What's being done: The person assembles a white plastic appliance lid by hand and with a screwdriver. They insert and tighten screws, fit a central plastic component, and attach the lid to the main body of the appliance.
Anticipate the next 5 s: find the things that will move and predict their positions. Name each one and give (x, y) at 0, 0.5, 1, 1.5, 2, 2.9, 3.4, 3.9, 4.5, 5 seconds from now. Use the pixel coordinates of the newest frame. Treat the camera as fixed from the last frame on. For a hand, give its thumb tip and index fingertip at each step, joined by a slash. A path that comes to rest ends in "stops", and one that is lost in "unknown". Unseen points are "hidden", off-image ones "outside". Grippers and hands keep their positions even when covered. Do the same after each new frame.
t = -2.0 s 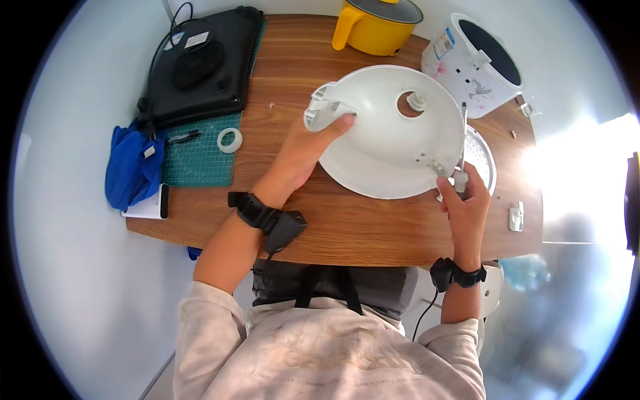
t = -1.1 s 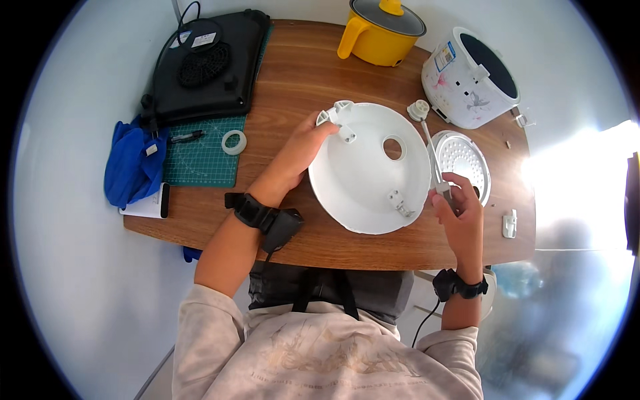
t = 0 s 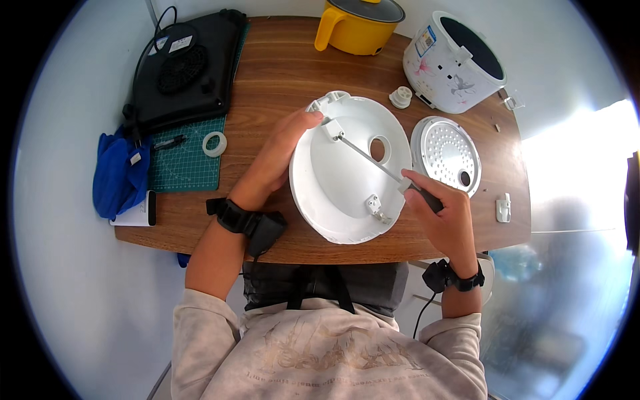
white plastic appliance lid: (350, 168) (345, 174) (349, 198) (347, 199) (348, 197) (347, 195) (348, 204) (352, 202) stops
grey-handled screwdriver: (400, 181) (398, 180) (418, 176) (416, 168) (429, 159) (419, 160) (422, 159) (424, 162) (428, 170) (427, 184)
small metal screw: hidden hidden (348, 165) (346, 165) (344, 167) (342, 160) (346, 170) (352, 172) (352, 176) (354, 177)
left hand: (317, 113)/(336, 116) (308, 113)/(331, 127) (329, 130)/(343, 144) (333, 131)/(342, 143) (330, 128)/(345, 144) (328, 126)/(343, 141) (332, 136)/(345, 152) (335, 136)/(351, 156) (340, 144)/(355, 159) (340, 148)/(356, 160)
right hand: (409, 195)/(406, 175) (409, 196)/(406, 175) (431, 187)/(423, 170) (435, 172)/(433, 148) (449, 161)/(456, 142) (442, 151)/(447, 150) (437, 153)/(452, 145) (442, 142)/(465, 124) (442, 178)/(469, 148) (437, 207)/(461, 170)

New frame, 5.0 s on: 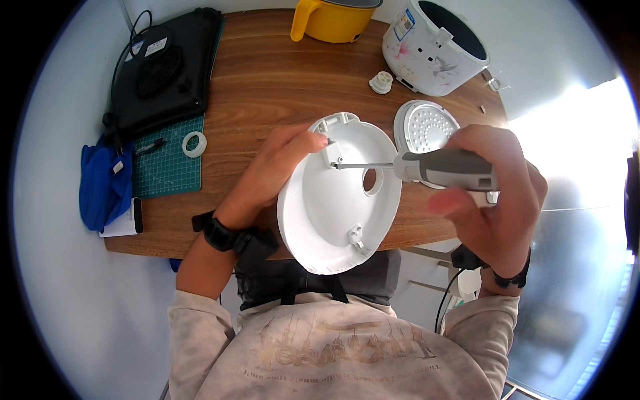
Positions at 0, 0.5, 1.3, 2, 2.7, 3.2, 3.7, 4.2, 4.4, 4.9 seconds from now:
white plastic appliance lid: (339, 194) (336, 191) (335, 189) (335, 188) (334, 188) (334, 189) (335, 188) (336, 188) (336, 184) (337, 171)
grey-handled screwdriver: (412, 167) (409, 177) (410, 171) (410, 174) (383, 173) hidden hidden hidden hidden hidden
small metal screw: (334, 165) (328, 161) (329, 157) (330, 159) (327, 156) (330, 156) (332, 157) (333, 157) (345, 145) hidden
left hand: (320, 137)/(338, 148) (313, 132)/(333, 143) (313, 131)/(330, 143) (312, 128)/(330, 142) (317, 126)/(338, 124) (319, 130)/(339, 125) (316, 130)/(337, 127) (317, 129)/(337, 128) (311, 123)/(330, 130) (292, 119)/(309, 128)
right hand: (425, 191)/(448, 150) (428, 201)/(447, 170) (438, 182)/(460, 149) (420, 199)/(451, 177) (354, 166)/(367, 162) (333, 159)/(346, 162) (334, 162)/(339, 152) (338, 162)/(343, 156) (352, 151)/(356, 144) (392, 115)/(394, 120)

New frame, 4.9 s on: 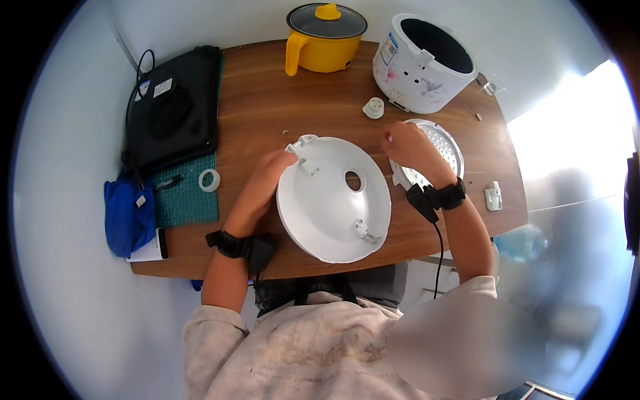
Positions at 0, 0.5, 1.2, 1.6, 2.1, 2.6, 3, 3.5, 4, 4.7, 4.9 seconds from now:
white plastic appliance lid: (334, 199) (336, 187) (343, 181) (343, 181) (343, 181) (340, 180) (325, 179) (259, 191) (298, 213) (332, 221) (332, 220)
grey-handled screwdriver: hidden (416, 197) (417, 203) (431, 208) (421, 209) (418, 201) (417, 195) (410, 183) (442, 203) hidden hidden
left hand: (292, 154)/(308, 159) (289, 150)/(302, 149) (238, 66)/(238, 61) (232, 54)/(236, 51) (284, 78)/(284, 72) (307, 128)/(306, 128) (285, 147)/(286, 152) (205, 167)/(209, 169) (252, 167)/(257, 173) (316, 164)/(318, 178) (315, 164)/(321, 178)
right hand: (386, 137)/(388, 141) (403, 198)/(407, 197) (403, 203)/(408, 201) (413, 206)/(416, 202) (404, 203)/(408, 198) (400, 194)/(401, 193) (406, 193)/(405, 193) (408, 186)/(405, 182) (403, 181)/(400, 179) (331, 221)/(329, 220) (320, 215)/(319, 215)

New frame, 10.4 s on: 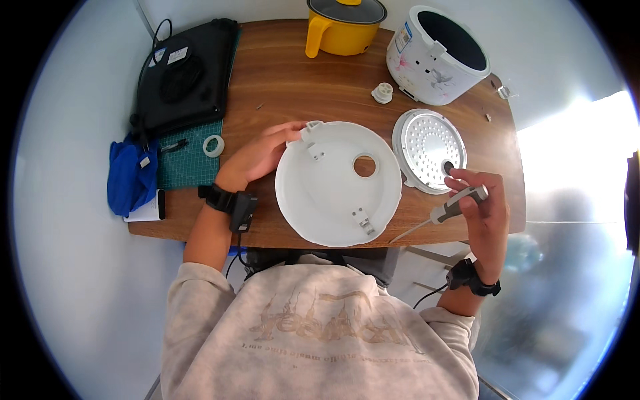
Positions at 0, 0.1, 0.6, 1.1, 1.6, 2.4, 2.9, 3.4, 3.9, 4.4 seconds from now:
white plastic appliance lid: (338, 184) (340, 182) (338, 184) (337, 190) (340, 194) (340, 194) (341, 195) (342, 196) (342, 199) (344, 193)
grey-handled screwdriver: (441, 213) (444, 215) (460, 223) (426, 211) (393, 209) (389, 208) (386, 208) (385, 210) (386, 214) (388, 206)
left hand: (300, 127)/(313, 127) (298, 138)/(308, 134) (308, 145)/(313, 137) (302, 167)/(305, 145) (307, 171)/(305, 143) (308, 172)/(307, 143) (309, 173)/(310, 143) (312, 177)/(309, 142) (318, 173)/(314, 144) (317, 151)/(318, 141)
right hand: (459, 193)/(466, 179) (467, 195)/(473, 184) (484, 191)/(482, 198) (438, 228)/(429, 203) (402, 225)/(399, 203) (395, 223)/(396, 199) (393, 223)/(392, 200) (392, 225)/(390, 201) (394, 229)/(391, 208) (408, 233)/(397, 204)

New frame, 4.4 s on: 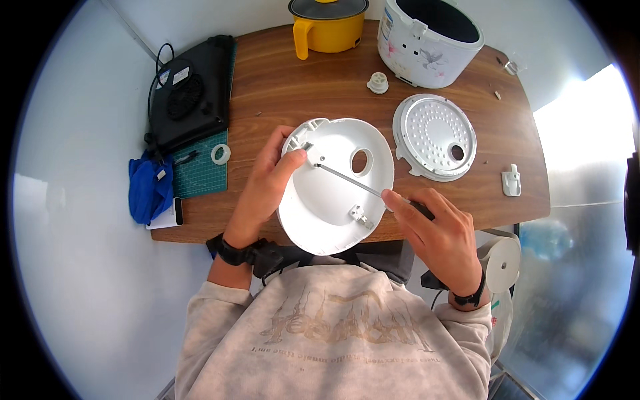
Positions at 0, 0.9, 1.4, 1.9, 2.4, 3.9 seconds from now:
white plastic appliance lid: (336, 186) (326, 110) (334, 127) (338, 135) (339, 133) (334, 130)
grey-handled screwdriver: (382, 196) (378, 187) (375, 174) (389, 172) (389, 167) (373, 174)
small metal screw: (317, 164) (313, 126) (311, 131) (315, 140) (316, 140) (313, 131)
left hand: (303, 148)/(307, 139) (313, 137)/(288, 113) (307, 133)/(290, 116) (311, 144)/(296, 117) (312, 144)/(297, 120) (311, 134)/(292, 113)
right hand: (408, 223)/(388, 193) (378, 210)/(374, 176) (391, 199)/(381, 172) (416, 191)/(398, 169) (422, 189)/(398, 166) (396, 193)/(377, 167)

